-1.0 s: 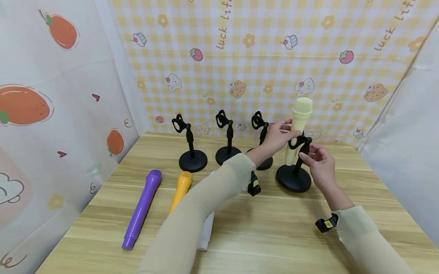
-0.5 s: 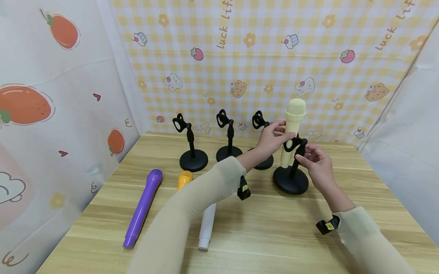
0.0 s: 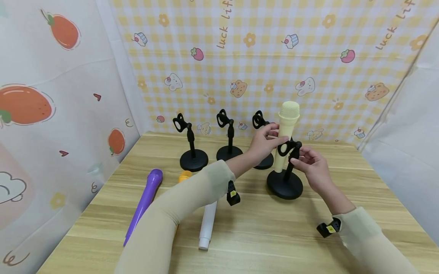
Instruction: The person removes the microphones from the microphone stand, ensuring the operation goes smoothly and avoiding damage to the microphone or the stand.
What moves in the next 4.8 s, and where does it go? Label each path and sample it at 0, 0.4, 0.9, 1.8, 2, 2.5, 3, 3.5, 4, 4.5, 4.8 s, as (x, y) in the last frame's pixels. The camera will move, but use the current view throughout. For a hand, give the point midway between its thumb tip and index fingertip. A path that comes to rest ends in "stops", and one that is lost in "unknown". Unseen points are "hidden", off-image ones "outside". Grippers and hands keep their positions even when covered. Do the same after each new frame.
pale yellow microphone: (285, 136) (282, 141) (280, 146) (277, 153) stops
black microphone stand: (289, 170) (286, 176) (285, 181) (283, 186) stops
left hand: (285, 132) (281, 136) (279, 142) (276, 150) (276, 151) (276, 154) (276, 154) (279, 151) (280, 149) stops
right hand: (293, 156) (290, 161) (289, 166) (286, 173) stops

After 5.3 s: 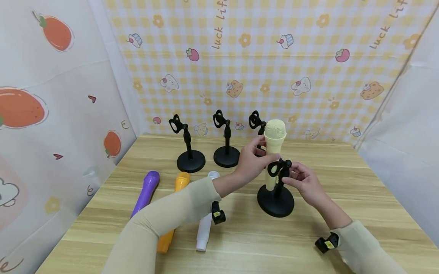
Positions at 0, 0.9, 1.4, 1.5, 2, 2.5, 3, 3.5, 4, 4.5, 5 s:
pale yellow microphone: (273, 154) (271, 152) (269, 151) (269, 151) (266, 151) (265, 151) (262, 151) (259, 155) (258, 159) (257, 168) (255, 176)
left hand: (274, 146) (270, 142) (269, 143) (268, 143) (265, 144) (263, 141) (259, 141) (256, 145) (256, 148) (255, 154) (252, 158)
right hand: (281, 175) (281, 175) (281, 175) (281, 175) (281, 175) (281, 175) (281, 175) (282, 174) (282, 173) (284, 172) (289, 168)

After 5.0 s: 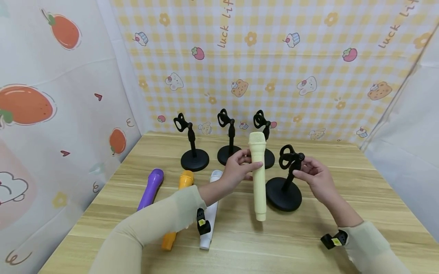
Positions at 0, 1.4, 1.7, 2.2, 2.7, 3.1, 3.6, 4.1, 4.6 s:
pale yellow microphone: (259, 176) (255, 190) (256, 193) (256, 200) (257, 205) stops
black microphone stand: (289, 180) (310, 156) (313, 151) (316, 147) (316, 145) (316, 144) (317, 145) (316, 146) (314, 148)
left hand: (257, 158) (252, 169) (254, 172) (254, 179) (254, 185) stops
right hand: (293, 168) (320, 144) (321, 137) (321, 130) (322, 129) (320, 128) (322, 130) (321, 132) (319, 133)

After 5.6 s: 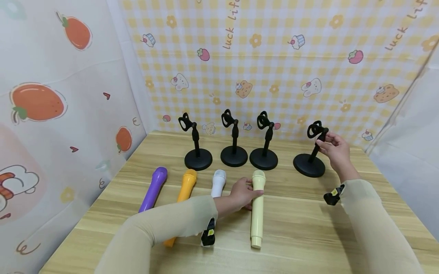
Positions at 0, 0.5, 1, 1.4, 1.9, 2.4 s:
left hand: (257, 188) (257, 187) (257, 188) (256, 187) (254, 186) (252, 179)

